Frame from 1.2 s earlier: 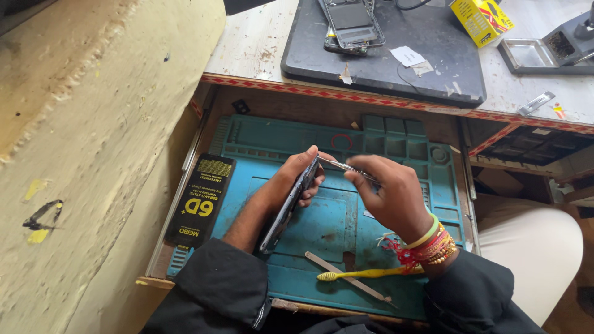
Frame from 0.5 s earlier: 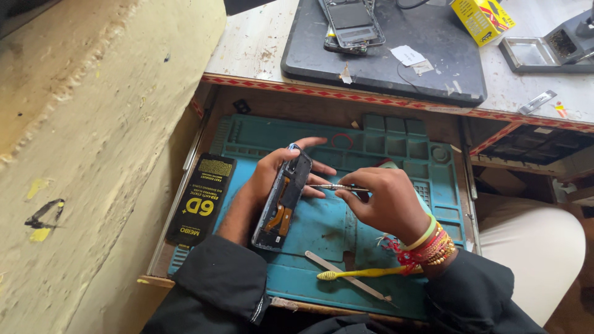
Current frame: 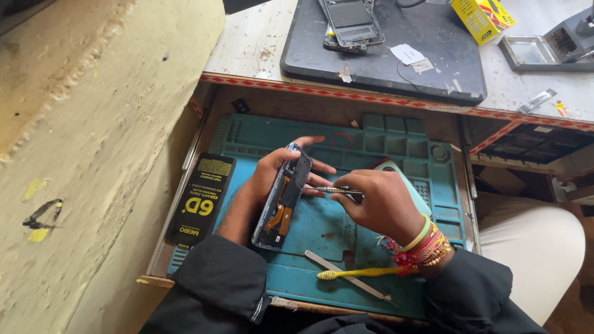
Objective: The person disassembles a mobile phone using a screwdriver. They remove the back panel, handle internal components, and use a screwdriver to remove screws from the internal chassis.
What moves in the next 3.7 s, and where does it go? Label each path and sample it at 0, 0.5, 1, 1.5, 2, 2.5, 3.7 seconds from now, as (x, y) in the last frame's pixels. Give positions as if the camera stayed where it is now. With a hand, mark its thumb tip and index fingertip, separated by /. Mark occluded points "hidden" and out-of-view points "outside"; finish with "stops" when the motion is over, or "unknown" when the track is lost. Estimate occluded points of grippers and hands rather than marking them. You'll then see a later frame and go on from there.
silver precision screwdriver: (336, 190) (335, 188) (333, 189) (332, 173) stops
right hand: (334, 200)/(337, 187) (332, 199)/(331, 182) (331, 194)/(340, 189) (345, 172)/(345, 159) (346, 172)/(350, 173) (342, 180)/(340, 171) (343, 177)/(345, 166)

